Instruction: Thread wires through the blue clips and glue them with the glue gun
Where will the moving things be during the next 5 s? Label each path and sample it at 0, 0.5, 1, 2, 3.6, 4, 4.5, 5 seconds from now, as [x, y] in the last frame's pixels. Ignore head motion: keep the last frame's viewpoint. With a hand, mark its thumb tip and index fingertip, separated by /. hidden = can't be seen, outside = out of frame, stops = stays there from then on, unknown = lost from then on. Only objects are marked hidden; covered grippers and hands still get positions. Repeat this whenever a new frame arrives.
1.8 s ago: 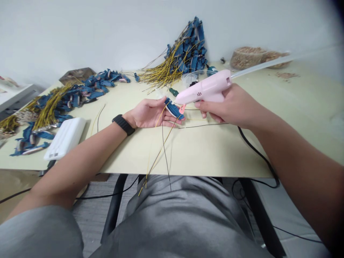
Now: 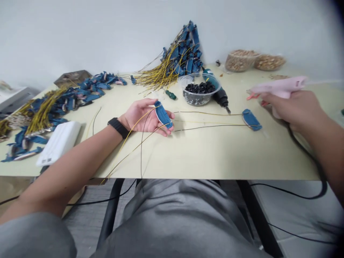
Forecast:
pink hot glue gun: [283, 87] [280, 90] [277, 93] stops
blue clip with wires: [163, 115] [159, 121] [156, 122] [158, 123] [158, 123] [163, 124] [165, 124] [166, 128]
left hand: [155, 99]/[170, 118] [152, 105]/[166, 127] [153, 102]/[166, 129] [155, 101]/[168, 127] [153, 101]/[169, 127] [160, 103]/[172, 117] [160, 105]/[172, 124] [164, 112]/[176, 127]

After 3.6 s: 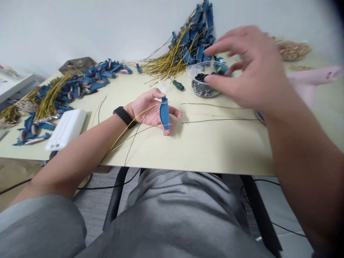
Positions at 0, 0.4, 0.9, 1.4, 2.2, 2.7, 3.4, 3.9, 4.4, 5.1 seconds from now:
blue clip with wires: [165, 114] [170, 115] [172, 115] [173, 119] [173, 119] [173, 119] [171, 116] stops
left hand: [161, 89]/[176, 119] [168, 92]/[180, 108] [169, 94]/[179, 115] [173, 101]/[184, 119] [173, 116]/[168, 103] [183, 137]/[166, 117] [176, 129]/[172, 110] stops
right hand: [211, 81]/[203, 51] [172, 136]/[163, 100] [174, 135]/[163, 106] [174, 138]/[165, 111] [173, 131]/[174, 111] [181, 108]/[182, 107] [185, 117]/[181, 121] [180, 121]/[173, 123] [178, 123]/[172, 125] [176, 122]/[173, 125]

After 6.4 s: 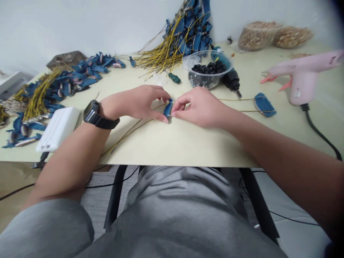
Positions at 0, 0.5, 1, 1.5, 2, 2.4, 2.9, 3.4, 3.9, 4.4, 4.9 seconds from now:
right hand: [177, 115]/[171, 117] [174, 117]/[171, 119] [173, 117]/[171, 119] [173, 116]/[171, 120] [172, 117]/[172, 119] [173, 117]/[171, 119] [170, 118]/[171, 119] [182, 100]/[179, 104] [177, 102]/[174, 105] [176, 103]/[174, 106] [244, 87]/[245, 91]

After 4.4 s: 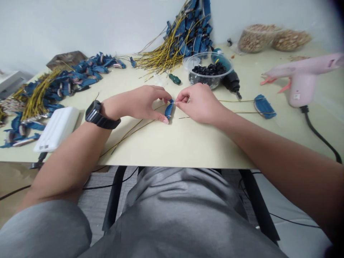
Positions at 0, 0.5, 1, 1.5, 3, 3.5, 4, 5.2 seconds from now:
blue clip with wires: [169, 110] [169, 111] [169, 111] [169, 110] [162, 105] stops
blue clip with wires: [264, 107] [264, 107] [263, 105] [257, 108] [261, 127] [256, 133] [229, 135] [220, 102]
left hand: [173, 122]/[172, 105] [172, 121]/[171, 103] [174, 121]/[169, 103] [173, 121]/[170, 103] [166, 111]/[160, 90] [238, 148]/[260, 148] [232, 146]/[241, 139] [237, 88]/[224, 74]
right hand: [176, 104]/[174, 107] [245, 89]/[245, 92] [262, 118]/[251, 99] [261, 122]/[242, 101] [248, 142]/[267, 128] unknown

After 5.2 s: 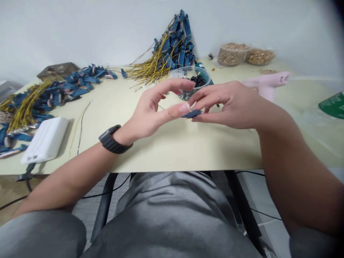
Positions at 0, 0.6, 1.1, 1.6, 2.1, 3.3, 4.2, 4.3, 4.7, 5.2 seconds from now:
blue clip with wires: [149, 114] [149, 114] [149, 114] [149, 114] [149, 114] [149, 114] [148, 115] [148, 115] [173, 116] [183, 117]
blue clip with wires: [192, 113] [197, 120] [190, 50] outside outside hidden hidden hidden hidden hidden
left hand: [196, 105]/[195, 90] [198, 131]/[196, 120] [201, 43]/[196, 70] outside [167, 4]/outside [159, 29]/[151, 26] [152, 126]/[143, 108] [152, 125]/[143, 110] [175, 128]/[172, 112] [184, 134]/[182, 114]
right hand: [190, 120]/[187, 119] [197, 122]/[190, 121] [212, 79]/[222, 30] [218, 71]/[228, 46] [211, 77]/[215, 55] [209, 84]/[211, 60] [205, 89]/[205, 70] [204, 88]/[203, 71] [198, 103]/[194, 104] [190, 112]/[186, 115]

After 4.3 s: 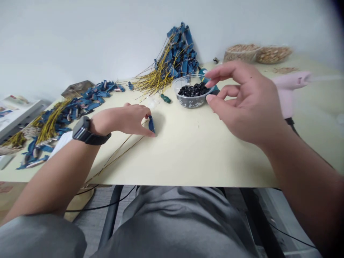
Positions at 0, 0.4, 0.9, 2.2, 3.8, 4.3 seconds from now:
blue clip with wires: [152, 125] [176, 126] [186, 127] stops
left hand: [156, 135]/[148, 120] [179, 138]/[176, 120] [188, 144]/[186, 122] [190, 145]/[189, 121] stops
right hand: [206, 98]/[203, 81] [201, 112]/[197, 113] [194, 120]/[191, 124] [191, 136]/[192, 138] [201, 130]/[198, 138] [195, 132]/[191, 136]

